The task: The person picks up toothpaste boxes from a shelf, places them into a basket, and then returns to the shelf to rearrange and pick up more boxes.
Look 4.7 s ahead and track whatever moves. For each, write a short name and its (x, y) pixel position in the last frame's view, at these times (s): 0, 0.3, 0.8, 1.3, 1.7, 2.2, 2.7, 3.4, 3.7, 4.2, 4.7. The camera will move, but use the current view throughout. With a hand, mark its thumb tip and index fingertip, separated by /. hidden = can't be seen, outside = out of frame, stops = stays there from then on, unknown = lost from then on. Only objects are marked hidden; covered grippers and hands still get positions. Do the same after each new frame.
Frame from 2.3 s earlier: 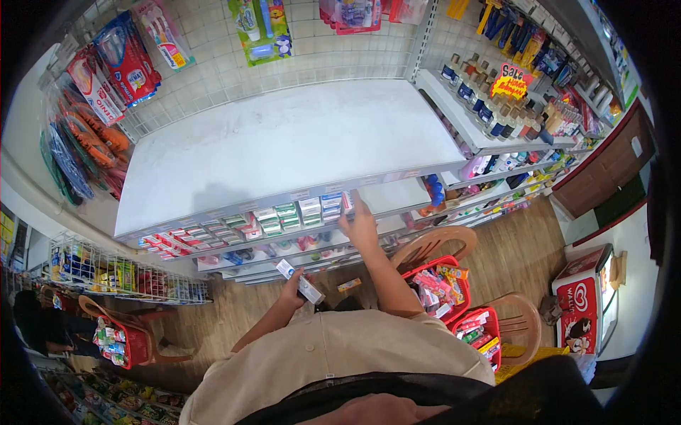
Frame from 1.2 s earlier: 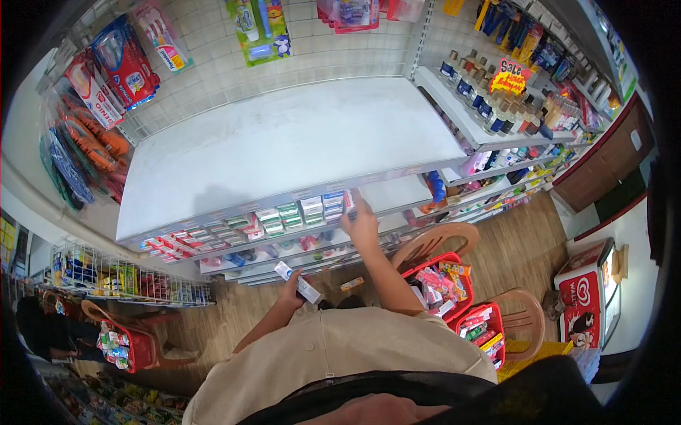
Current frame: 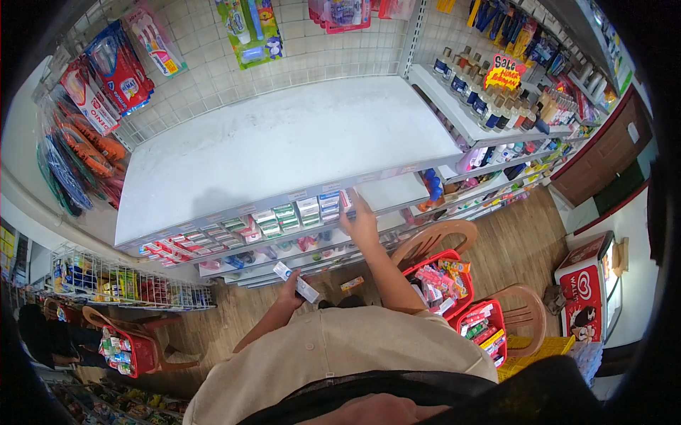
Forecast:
white Sensodyne toothpaste box: (297, 283) (298, 282) (306, 276) (360, 247) (385, 212) (351, 197) stops
left hand: (299, 267)/(300, 272) (300, 266)/(301, 271) (309, 263)/(314, 263) (366, 246)/(370, 233) (357, 260)/(361, 248) (304, 282)/(305, 280) (309, 283)/(310, 281) stops
right hand: (343, 211)/(353, 185) (343, 211)/(353, 185) (353, 219)/(365, 197) (368, 279)/(384, 261) (386, 234)/(404, 226) (346, 204)/(361, 192) (344, 202)/(360, 187) (344, 203)/(359, 185) stops

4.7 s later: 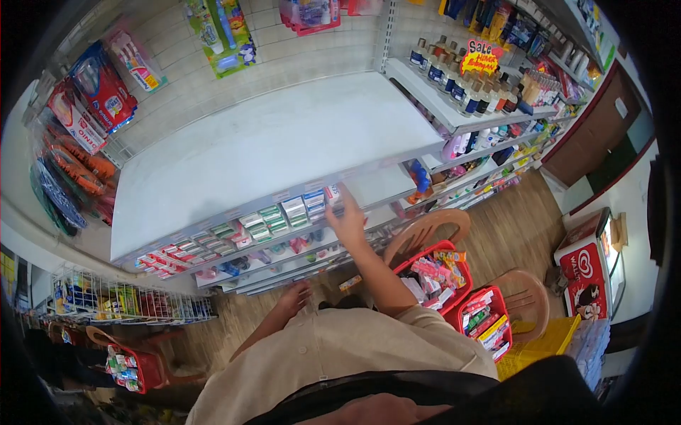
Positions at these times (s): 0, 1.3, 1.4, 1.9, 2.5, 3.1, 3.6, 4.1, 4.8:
white Sensodyne toothpaste box: hidden (440, 299) (442, 298) (433, 290) (379, 306) (391, 215) (338, 195) stops
white and blue toothpaste box: hidden hidden hidden hidden (362, 307) (344, 272) (303, 286) stops
left hand: (305, 281)/(306, 281) (363, 325)/(361, 320) (379, 321)/(376, 321) (393, 276)/(416, 283) (362, 301)/(374, 292) (344, 258)/(349, 255) (302, 270)/(307, 270) stops
right hand: (331, 205)/(342, 182) (413, 302)/(430, 290) (415, 294)/(431, 287) (456, 290)/(446, 280) (381, 283)/(375, 267) (399, 246)/(410, 228) (333, 196)/(344, 180) stops

